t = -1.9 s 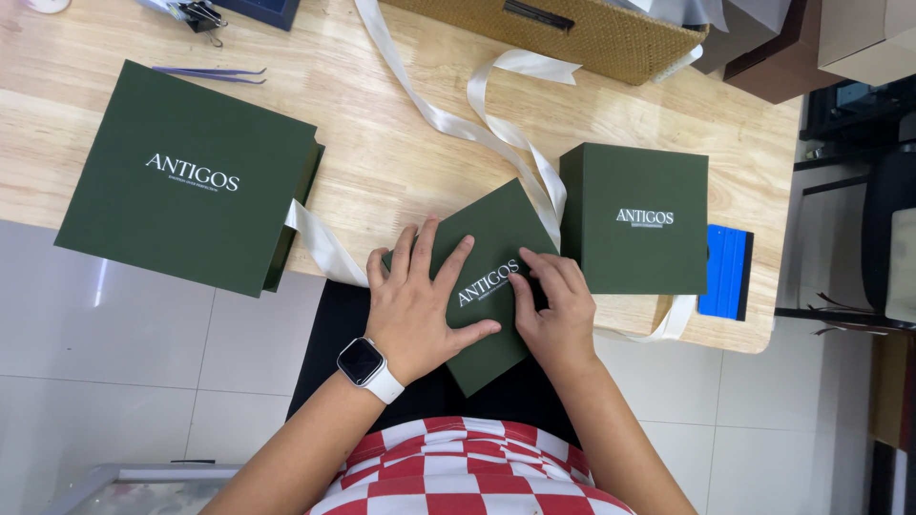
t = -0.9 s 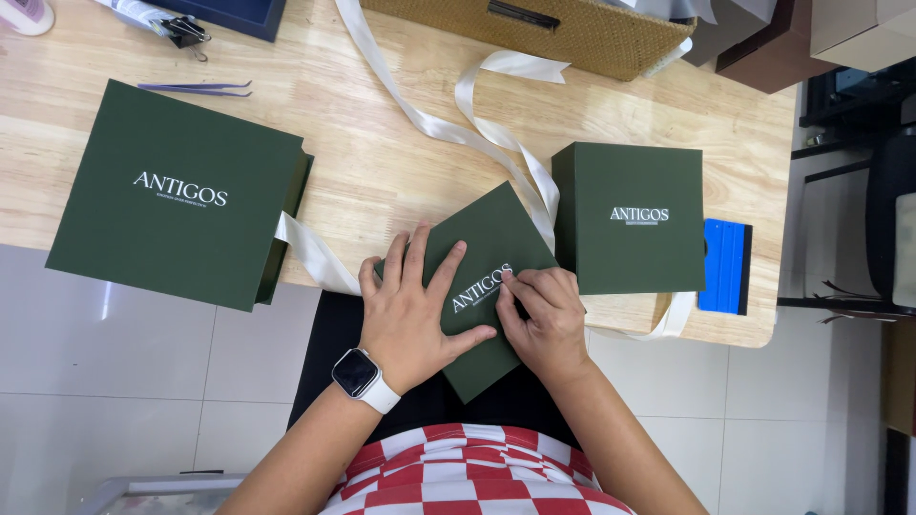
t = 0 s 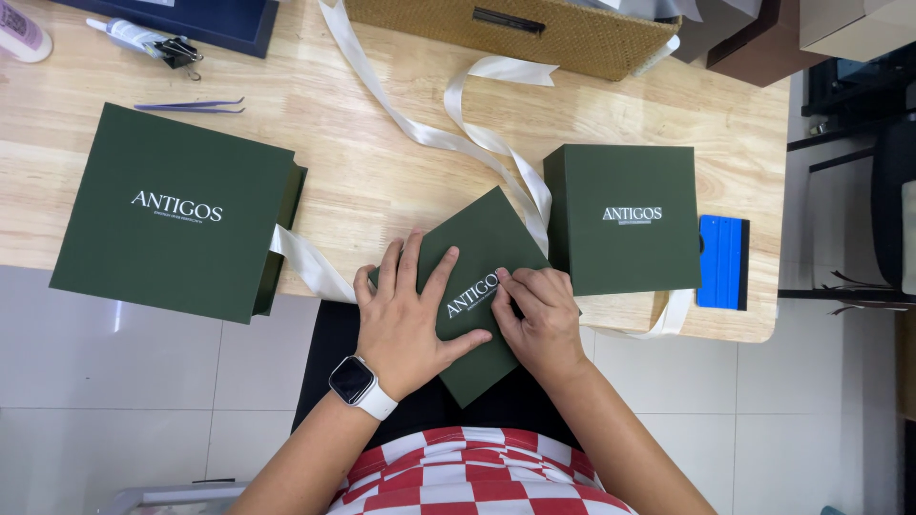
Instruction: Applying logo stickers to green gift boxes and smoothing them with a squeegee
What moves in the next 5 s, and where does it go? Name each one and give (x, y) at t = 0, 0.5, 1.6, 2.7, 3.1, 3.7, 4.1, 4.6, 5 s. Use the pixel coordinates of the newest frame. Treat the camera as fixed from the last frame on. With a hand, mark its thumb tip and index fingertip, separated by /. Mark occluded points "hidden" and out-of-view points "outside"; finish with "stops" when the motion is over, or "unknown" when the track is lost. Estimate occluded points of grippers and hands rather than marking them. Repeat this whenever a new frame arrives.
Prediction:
left hand: (494, 337)/(454, 252) (492, 342)/(453, 253) (506, 321)/(498, 272) (503, 263)/(492, 263) stops
right hand: (502, 283)/(498, 279) (504, 287)/(501, 285) (517, 309)/(524, 262) stops

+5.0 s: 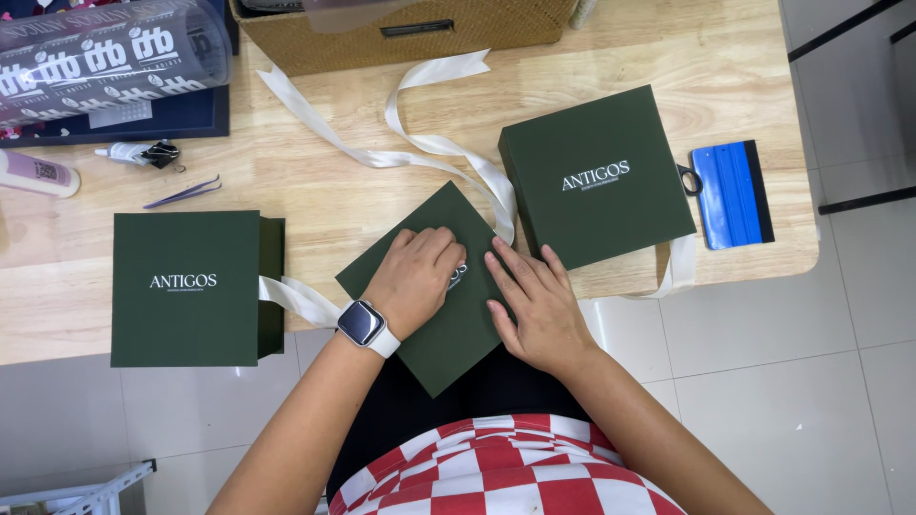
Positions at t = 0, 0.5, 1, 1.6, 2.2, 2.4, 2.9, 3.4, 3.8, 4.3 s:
green ANTIGOS gift box with white ribbon: (442, 288) (442, 286) (442, 287) (441, 287) (443, 286) (443, 287) (444, 296) (443, 304) stops
left hand: (462, 259)/(457, 257) (464, 262)/(453, 260) (464, 262)/(454, 261) (462, 265)/(453, 265) (461, 264)/(459, 264) (461, 269)/(458, 270) (462, 285)/(463, 276) (466, 294)/(464, 292) stops
right hand: (488, 302)/(484, 255) (488, 302)/(484, 256) (488, 302)/(483, 256) (488, 303)/(483, 256) (489, 303)/(484, 256) (488, 303)/(484, 256) (484, 322)/(489, 278) (482, 381)/(493, 295) (498, 370)/(493, 299) (496, 368)/(492, 299)

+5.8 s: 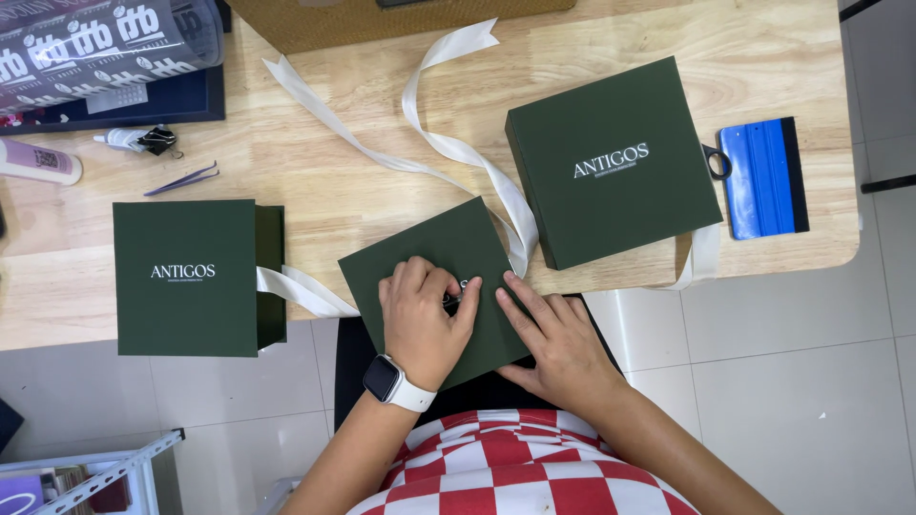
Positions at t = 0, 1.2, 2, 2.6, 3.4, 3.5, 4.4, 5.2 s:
left hand: (477, 281)/(453, 300) (463, 282)/(459, 295) (462, 284)/(455, 297) (462, 284)/(453, 299) (473, 287)/(458, 300) (469, 285)/(459, 298) (461, 287)/(456, 301) (457, 292)/(455, 303)

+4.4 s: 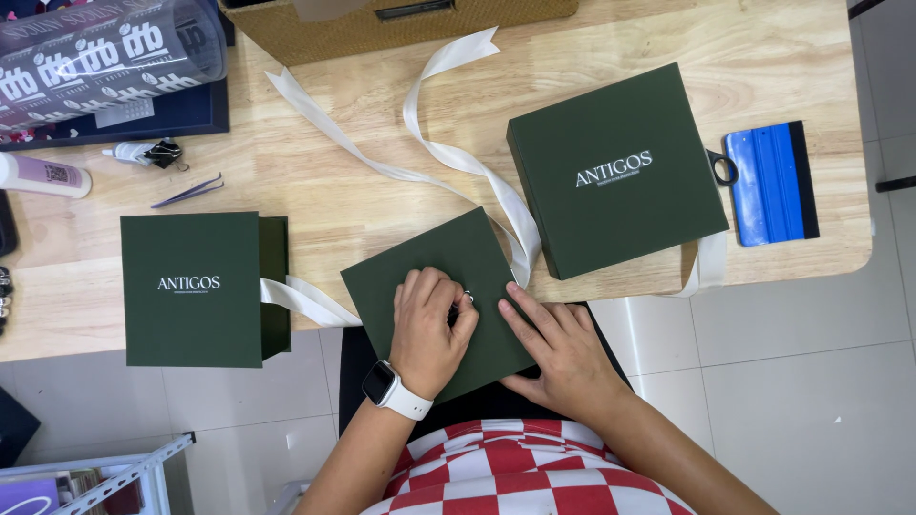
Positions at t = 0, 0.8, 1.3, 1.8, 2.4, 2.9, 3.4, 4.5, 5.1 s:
green ANTIGOS gift box with white ribbon: (445, 308) (444, 308) (446, 307) (444, 309) (443, 310) (439, 317) (431, 323) (430, 234) (424, 221)
left hand: (463, 297)/(458, 311) (459, 302)/(457, 313) (447, 306)/(454, 292) (460, 299)/(461, 301) (457, 315)/(463, 308) (466, 325)/(464, 312) (448, 345)/(453, 308) (457, 318)/(400, 238) (446, 309)/(396, 224)
right hand: (498, 366)/(498, 303) (499, 368)/(500, 304) (498, 369)/(502, 303) (490, 377)/(501, 304) (492, 380)/(501, 307) (489, 387)/(496, 311) (457, 316)/(449, 300) (461, 214)/(455, 213) (456, 208)/(446, 208)

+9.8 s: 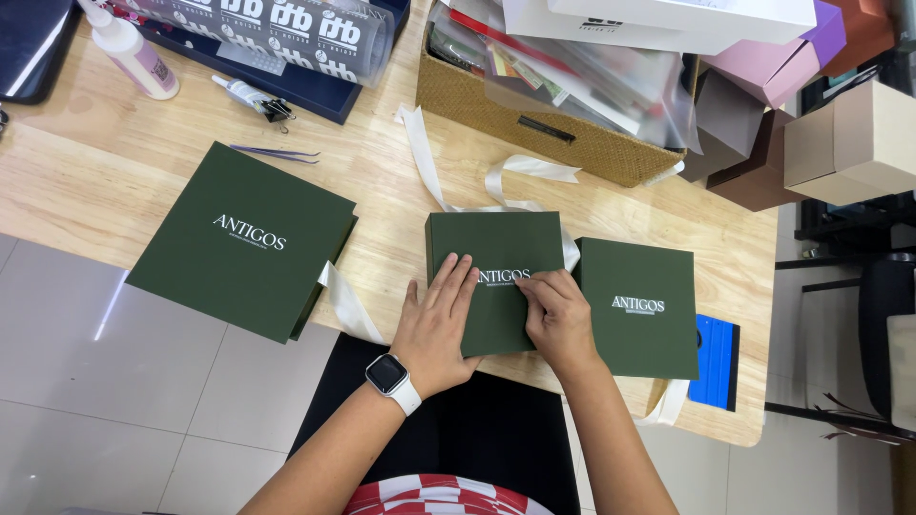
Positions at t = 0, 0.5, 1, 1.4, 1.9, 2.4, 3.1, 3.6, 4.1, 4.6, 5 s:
right hand: (528, 284)/(516, 284) (528, 284)/(517, 287) (526, 286)/(516, 289) (525, 288)/(517, 291) (524, 291)/(517, 293) (513, 289)/(534, 259) (527, 286)/(511, 281) stops

